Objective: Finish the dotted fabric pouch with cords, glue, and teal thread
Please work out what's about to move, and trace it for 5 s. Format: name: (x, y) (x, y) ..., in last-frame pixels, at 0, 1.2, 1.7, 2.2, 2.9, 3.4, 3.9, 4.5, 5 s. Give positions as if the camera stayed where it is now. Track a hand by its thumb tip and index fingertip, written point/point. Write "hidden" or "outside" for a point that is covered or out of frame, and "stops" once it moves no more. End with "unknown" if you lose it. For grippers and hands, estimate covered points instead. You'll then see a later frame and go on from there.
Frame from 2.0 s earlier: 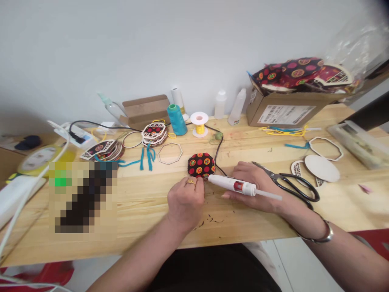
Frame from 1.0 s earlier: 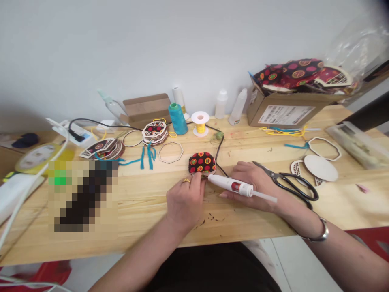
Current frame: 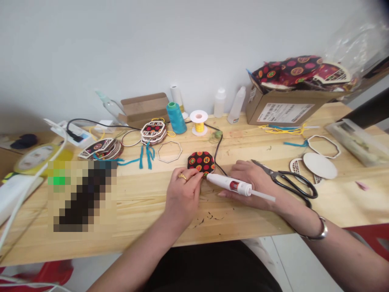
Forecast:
white hot glue gun: (233, 186) (269, 147) (248, 135) (249, 138) (248, 139) (248, 140) (247, 141) (245, 142) (244, 143)
left hand: (199, 179)/(205, 173) (200, 188)/(207, 175) (193, 176)/(200, 166) (201, 176)/(214, 169) (207, 165)/(215, 162) (195, 165)/(210, 159) (223, 204)/(218, 167) (218, 185)/(213, 155) (218, 183)/(214, 154)
right hand: (219, 195)/(237, 189) (247, 151)/(270, 158) (249, 133)/(251, 134) (247, 135)/(253, 137) (251, 136)/(251, 139) (249, 137)/(251, 139) (248, 136)/(250, 140) (245, 140)/(247, 140) (244, 141)/(245, 141)

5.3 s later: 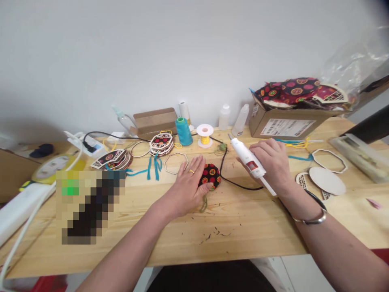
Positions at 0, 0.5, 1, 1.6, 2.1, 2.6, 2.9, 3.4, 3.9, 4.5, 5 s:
white hot glue gun: (249, 160) (243, 170) (244, 170) (244, 170) (244, 169) (243, 168) (243, 168) (243, 168) (244, 167) (253, 156) (253, 157)
dotted fabric pouch with green cord: (208, 176) (207, 177) (207, 176) (207, 175) (207, 175) (207, 176) (207, 175) (210, 177) (211, 178) (211, 186) (206, 188)
left hand: (211, 182)/(206, 158) (202, 179)/(203, 159) (193, 199)/(211, 189) (193, 199)/(211, 188) (189, 198)/(211, 186) (223, 198)/(215, 168) (226, 198)/(217, 170) (220, 190)/(211, 157) (220, 191)/(215, 158) (217, 196)/(215, 164) (189, 162)/(192, 149)
right hand: (247, 155)/(249, 156) (239, 164)/(241, 164) (240, 163)/(242, 163) (240, 163)/(242, 163) (240, 165)/(242, 164) (240, 164)/(242, 164) (239, 165)/(242, 164) (241, 163)/(242, 164) (241, 162)/(243, 163) (246, 154)/(253, 153) (245, 154)/(253, 154)

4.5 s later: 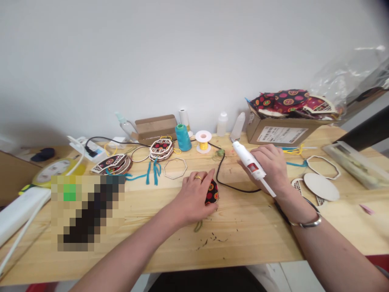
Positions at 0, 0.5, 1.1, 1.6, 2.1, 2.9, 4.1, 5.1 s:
dotted fabric pouch with green cord: (209, 191) (205, 193) (207, 193) (207, 192) (207, 192) (207, 193) (205, 192) (201, 193)
left hand: (215, 201)/(213, 169) (189, 167)/(191, 154) (226, 219)/(213, 183) (228, 219)/(214, 182) (227, 219)/(219, 184) (210, 226)/(206, 187) (224, 233)/(219, 189) (181, 187)/(179, 172)
right hand: (243, 160)/(249, 159) (242, 160)/(249, 160) (241, 162)/(246, 161) (239, 162)/(245, 163) (238, 164)/(246, 164) (237, 165)/(245, 165) (239, 163)/(244, 163) (255, 169)/(249, 164)

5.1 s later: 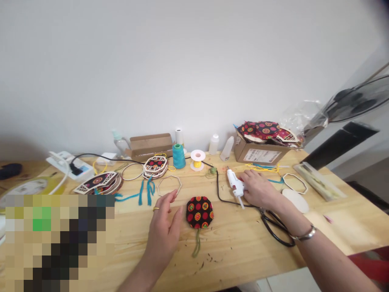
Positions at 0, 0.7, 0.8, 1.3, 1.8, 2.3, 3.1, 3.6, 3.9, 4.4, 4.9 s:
thin octagonal wooden frame: (169, 187) (169, 187) (169, 187) (170, 187) (177, 181) (201, 201) (202, 212) stops
left hand: (180, 207)/(177, 191) (187, 214)/(189, 223) (188, 215)/(188, 227) (170, 198)/(174, 199) (174, 193)/(176, 194) (188, 196)/(188, 202) (191, 205)/(188, 214) (190, 206)/(189, 213) (189, 206)/(188, 213) (188, 205)/(187, 211) (197, 233)/(194, 191)
right hand: (245, 187)/(240, 182) (208, 207)/(212, 216) (209, 201)/(216, 213) (215, 196)/(213, 194) (219, 190)/(216, 190) (212, 185)/(210, 193) (211, 197)/(207, 200) (210, 197)/(207, 200) (210, 197)/(206, 200) (209, 197)/(206, 201) (213, 214)/(204, 195)

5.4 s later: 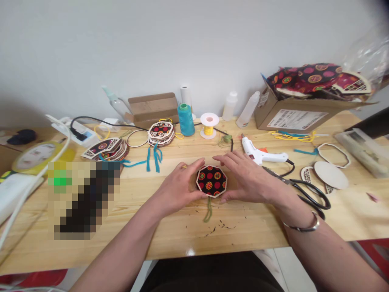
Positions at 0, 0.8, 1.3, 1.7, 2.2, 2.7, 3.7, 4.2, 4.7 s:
thin octagonal wooden frame: (211, 181) (212, 179) (211, 179) (210, 180) (211, 180) (211, 180) (210, 179) (190, 156) (179, 157)
left hand: (208, 195)/(206, 158) (209, 192)/(206, 158) (209, 192)/(204, 158) (208, 193)/(204, 160) (208, 195)/(208, 164) (209, 194)/(209, 164) (209, 193)/(207, 160) (195, 167)/(184, 145) (181, 165)/(178, 153)
right hand: (221, 200)/(213, 161) (217, 191)/(214, 159) (218, 191)/(213, 158) (219, 193)/(213, 159) (217, 194)/(210, 162) (218, 192)/(210, 162) (216, 193)/(210, 158) (222, 168)/(224, 144) (232, 155)/(227, 151)

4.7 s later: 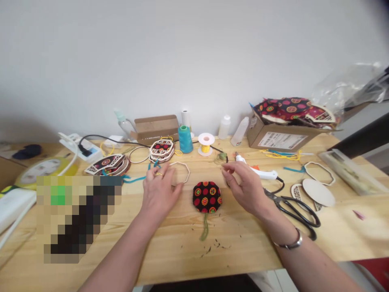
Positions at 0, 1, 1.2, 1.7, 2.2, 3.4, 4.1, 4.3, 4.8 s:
white hot glue gun: (253, 170) (249, 169) (246, 168) (245, 167) (259, 158) (256, 162) (256, 162) (256, 162) hidden
left hand: (180, 181)/(177, 169) (196, 191)/(198, 174) (194, 189)/(197, 174) (192, 188)/(196, 174) (191, 186)/(194, 172) (191, 186)/(194, 172) (191, 184)/(191, 165) (192, 184)/(185, 157) (180, 176)/(187, 181)
right hand: (226, 173)/(222, 169) (246, 182)/(241, 178) (245, 182)/(242, 175) (248, 179)/(243, 176) (236, 164)/(234, 163) (197, 145)/(201, 142) (185, 144)/(189, 149) (172, 140)/(172, 143) (159, 119)/(153, 118)

